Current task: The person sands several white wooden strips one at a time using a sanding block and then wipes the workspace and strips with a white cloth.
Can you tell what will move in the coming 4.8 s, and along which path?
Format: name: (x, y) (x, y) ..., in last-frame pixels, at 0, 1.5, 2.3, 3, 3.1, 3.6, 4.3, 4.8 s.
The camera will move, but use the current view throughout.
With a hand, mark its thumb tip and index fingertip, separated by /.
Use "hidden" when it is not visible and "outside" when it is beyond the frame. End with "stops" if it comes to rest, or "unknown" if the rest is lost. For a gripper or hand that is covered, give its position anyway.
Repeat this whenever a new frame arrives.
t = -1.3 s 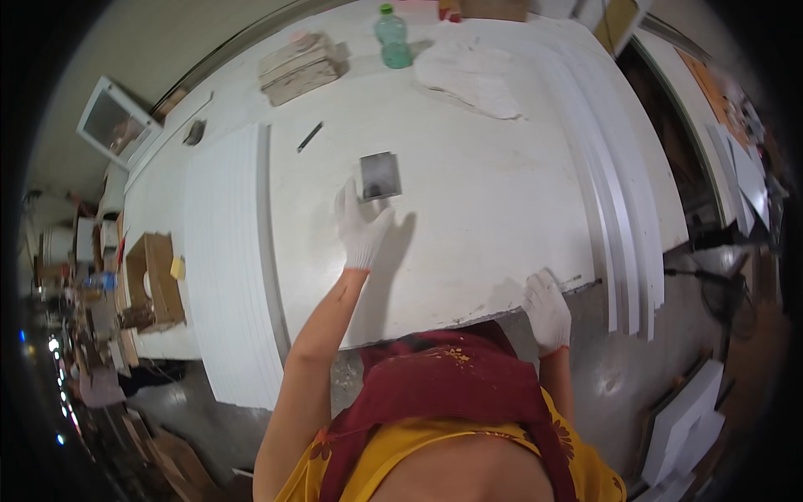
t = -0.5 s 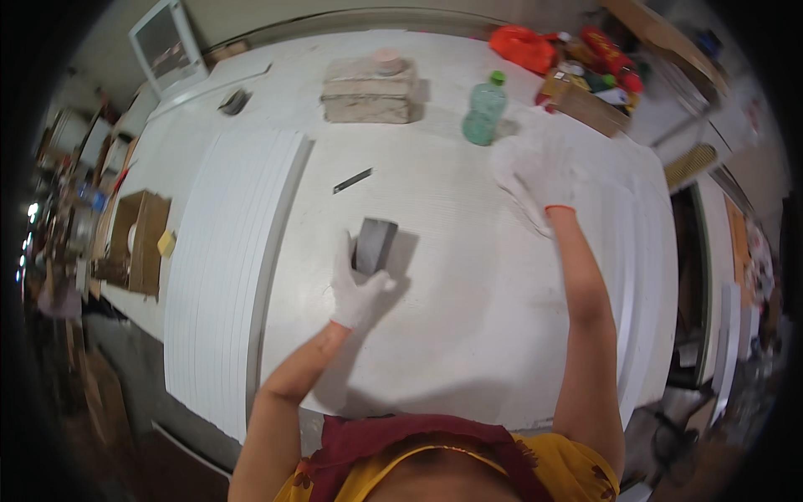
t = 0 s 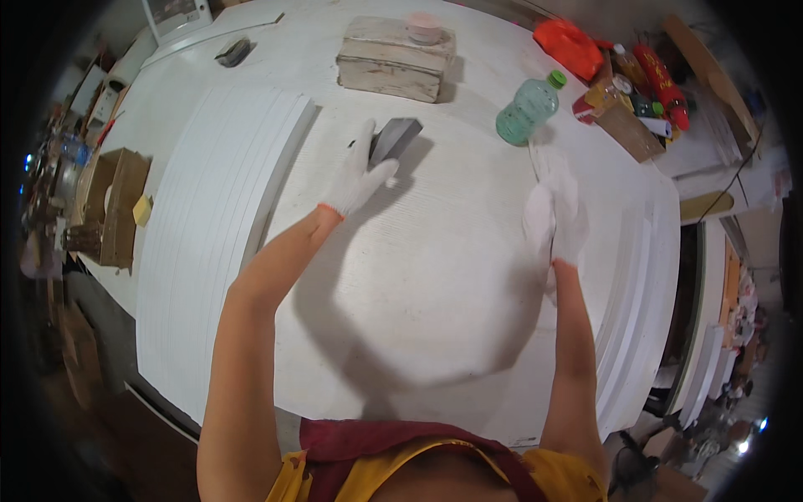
grey sanding block: (394, 141) (182, 407) (180, 420) (183, 401) (193, 381) (291, 305) (289, 282) (289, 277)
white cloth: (542, 213) (264, 365) (519, 223) (297, 354) (408, 339) (523, 456) (513, 207) (569, 326)
left hand: (395, 164)/(368, 122) (189, 440)/(187, 400) (184, 459)/(180, 414) (180, 438)/(175, 379) (181, 424)/(185, 364) (285, 335)/(282, 297) (293, 309)/(266, 273) (296, 301)/(268, 267)
right hand: (556, 201)/(568, 197) (271, 394)/(273, 382) (480, 224)/(499, 205) (303, 386)/(291, 354) (381, 351)/(390, 325) (509, 460)/(526, 455) (501, 196)/(519, 186) (574, 319)/(599, 315)

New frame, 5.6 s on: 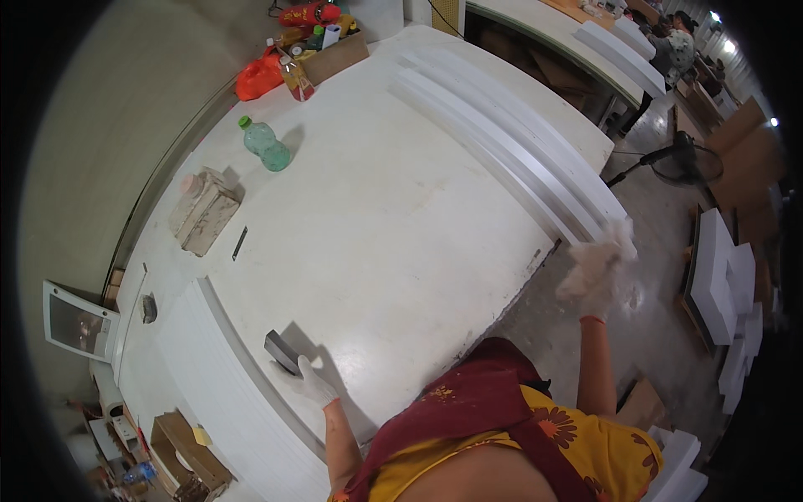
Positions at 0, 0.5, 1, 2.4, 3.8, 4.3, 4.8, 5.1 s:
grey sanding block: (284, 353) (286, 353) (284, 353) (286, 347) (471, 279) (468, 281) (401, 377) (389, 213)
white cloth: (597, 260) (321, 121) (320, 144) stops
white wooden strip: hidden hidden hidden (458, 209) (430, 217) (431, 225) (397, 287) (402, 295)
left hand: (300, 360)/(273, 361) (305, 360)/(275, 358) (302, 356)/(275, 356) (303, 353)/(282, 349) (423, 340)/(389, 311) (431, 365)/(410, 343) (436, 437)/(416, 431) (439, 445)/(423, 442)
right hand: (614, 259)/(604, 245) (339, 134)/(339, 113) (552, 218)/(554, 207) (448, 333)/(440, 338) (467, 303)/(471, 257) (460, 308)/(469, 257) (418, 390)/(393, 377) (387, 229)/(377, 207)

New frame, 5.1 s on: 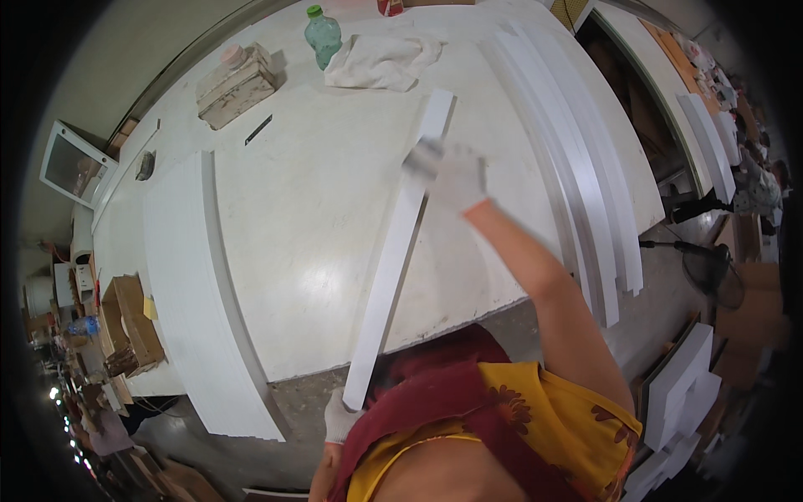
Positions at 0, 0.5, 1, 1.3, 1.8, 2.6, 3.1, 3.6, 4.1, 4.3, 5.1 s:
grey sanding block: (423, 162) (444, 87) (436, 81) (400, 191) (377, 206) (363, 263) (404, 227) (350, 335) (325, 418) (361, 314) (369, 244)
white wooden strip: (398, 245) (400, 244) (396, 247) (394, 253) (388, 249) (394, 273) (384, 295) (374, 305) (395, 247) (377, 279) (389, 270)
left hand: (366, 405)/(352, 395) (366, 407)/(354, 398) (364, 407)/(352, 401) (369, 407)/(356, 402) (364, 414)/(350, 398) (337, 394)/(362, 378) (342, 384)/(363, 366) (340, 382)/(351, 363) (356, 369)/(360, 357) (359, 382)/(360, 373) (355, 412)/(350, 411)
right hand: (414, 176)/(414, 150) (434, 102)/(441, 79) (429, 89)/(433, 77) (398, 191)/(392, 173) (374, 212)/(383, 196) (353, 274)/(353, 258) (392, 232)/(405, 212) (349, 350)/(343, 335) (331, 427)/(320, 419) (360, 332)/(357, 319) (366, 263)/(358, 239)

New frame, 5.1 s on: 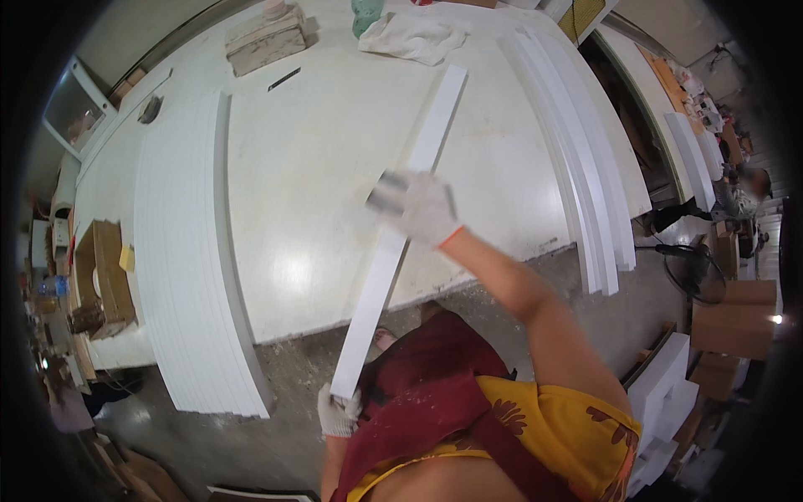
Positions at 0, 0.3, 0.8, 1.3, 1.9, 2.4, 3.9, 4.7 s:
grey sanding block: (388, 195) (462, 65) (455, 58) (409, 201) (482, 67) (458, 79) (392, 253) (389, 235)
white wooden strip: (395, 235) (403, 223) (405, 222) (413, 225) (419, 214) (416, 256) (408, 247) (393, 259)
left hand: (349, 389)/(343, 388) (358, 400)/(337, 406) (322, 396)/(335, 381) (360, 392)/(359, 371) (370, 402)/(362, 379) (361, 400)/(360, 406) (360, 332)/(381, 318) (331, 346)/(356, 327)
right hand: (382, 214)/(377, 188) (456, 70)/(464, 63) (445, 64)/(455, 52) (408, 215)/(393, 199) (476, 69)/(485, 60) (449, 90)/(456, 69) (387, 261)/(385, 239) (379, 249)/(383, 225)

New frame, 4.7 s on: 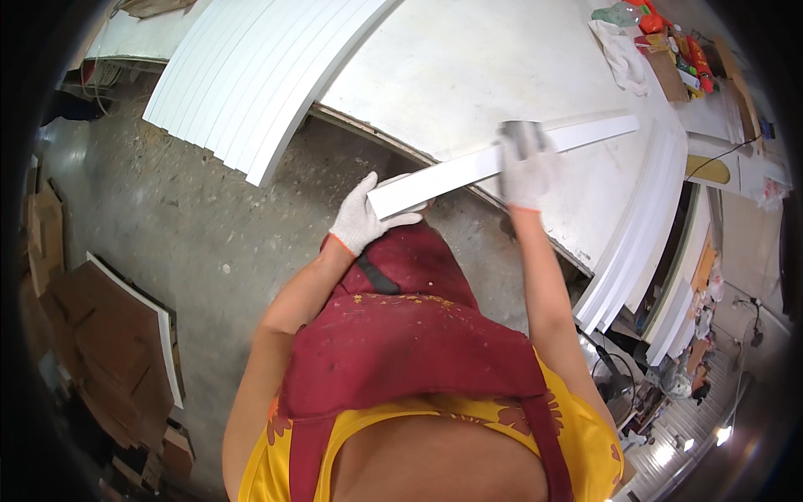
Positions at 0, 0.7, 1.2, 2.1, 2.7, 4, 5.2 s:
grey sanding block: (522, 138) (354, 210) (468, 149) (614, 108) (451, 176) (463, 180) (350, 218)
white wooden strip: (504, 156) (512, 155) (504, 152) (469, 168) (476, 158) (497, 158) (486, 169)
left hand: (374, 172)/(411, 176) (395, 193)/(412, 175) (356, 203)/(375, 184) (291, 238)/(292, 246) (296, 230)/(304, 228) (327, 241)/(332, 228) (326, 220)/(340, 214)
right hand: (505, 138)/(524, 128) (354, 235)/(346, 218) (454, 165)/(454, 152) (614, 108)/(622, 105) (439, 200)/(444, 186) (457, 198)/(464, 174) (359, 248)/(362, 228)

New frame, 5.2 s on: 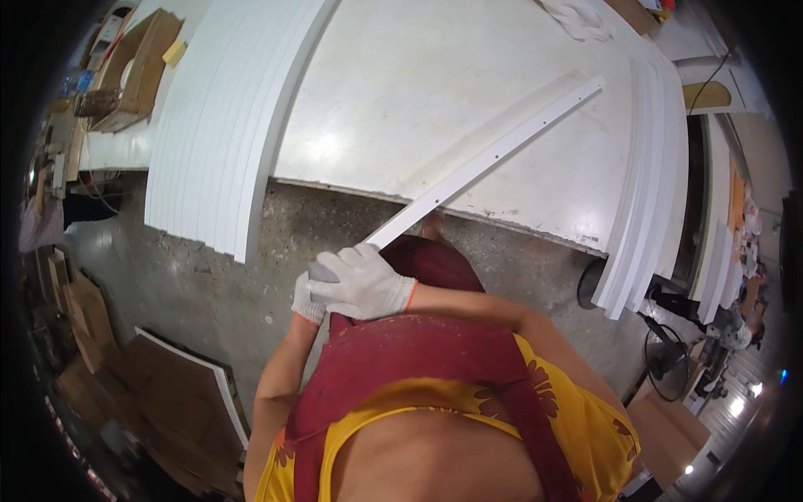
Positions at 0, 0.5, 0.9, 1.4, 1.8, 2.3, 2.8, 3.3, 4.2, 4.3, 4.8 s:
grey sanding block: (322, 274) (350, 233) (470, 170) (370, 234) (329, 278) (453, 155) (564, 73) (600, 61) (420, 174) (510, 114) (334, 255)
white wooden strip: (462, 178) (455, 178) (452, 181) (445, 179) (455, 182) (474, 155) (477, 142) (477, 143) (457, 158) stops
left hand: (322, 270)/(334, 261) (338, 242)/(361, 228) (354, 234)/(384, 226) (354, 238)/(376, 230) (349, 244)/(363, 237) (347, 251)/(371, 234) (349, 272)/(360, 249) (345, 292)/(358, 272) (330, 248)/(361, 259) (321, 249)/(355, 259) (330, 246)/(351, 242)
right hand: (337, 296)/(334, 279) (352, 260)/(343, 239) (451, 182)/(475, 154) (370, 259)/(359, 232) (336, 301)/(321, 284) (447, 173)/(452, 152) (555, 79)/(559, 68) (597, 59)/(602, 56) (423, 187)/(421, 169) (495, 124)/(500, 113) (343, 277)/(338, 265)

